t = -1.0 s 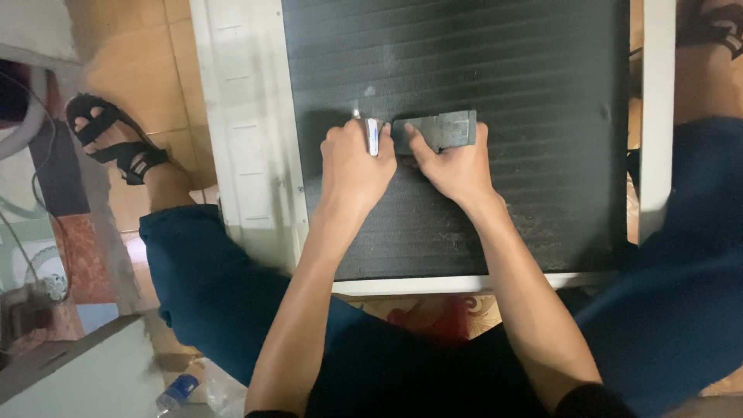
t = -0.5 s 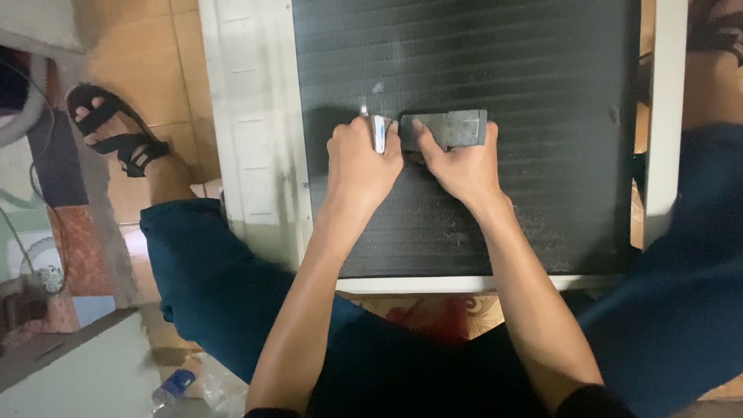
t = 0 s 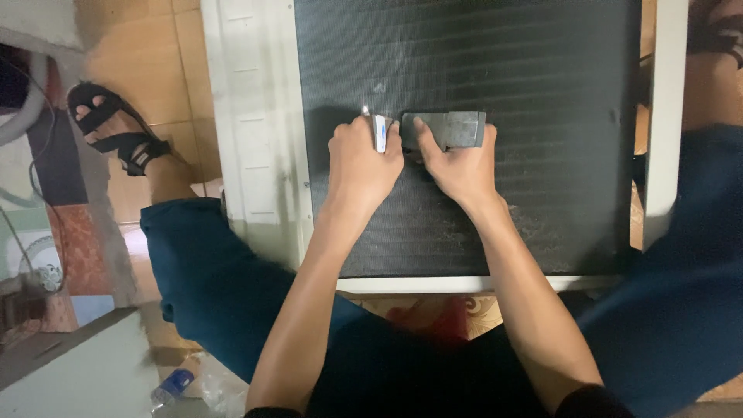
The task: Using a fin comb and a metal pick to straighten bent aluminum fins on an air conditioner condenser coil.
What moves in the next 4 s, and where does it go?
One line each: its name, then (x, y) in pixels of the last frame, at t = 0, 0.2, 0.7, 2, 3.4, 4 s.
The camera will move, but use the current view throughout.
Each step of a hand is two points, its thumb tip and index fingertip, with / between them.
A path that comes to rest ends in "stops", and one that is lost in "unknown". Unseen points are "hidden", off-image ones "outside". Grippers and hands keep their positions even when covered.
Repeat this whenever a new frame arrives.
right hand: (423, 114)/(442, 159) (420, 116)/(439, 159) (421, 119)/(442, 155) (425, 123)/(423, 134) (426, 115)/(444, 151) (419, 121)/(432, 163)

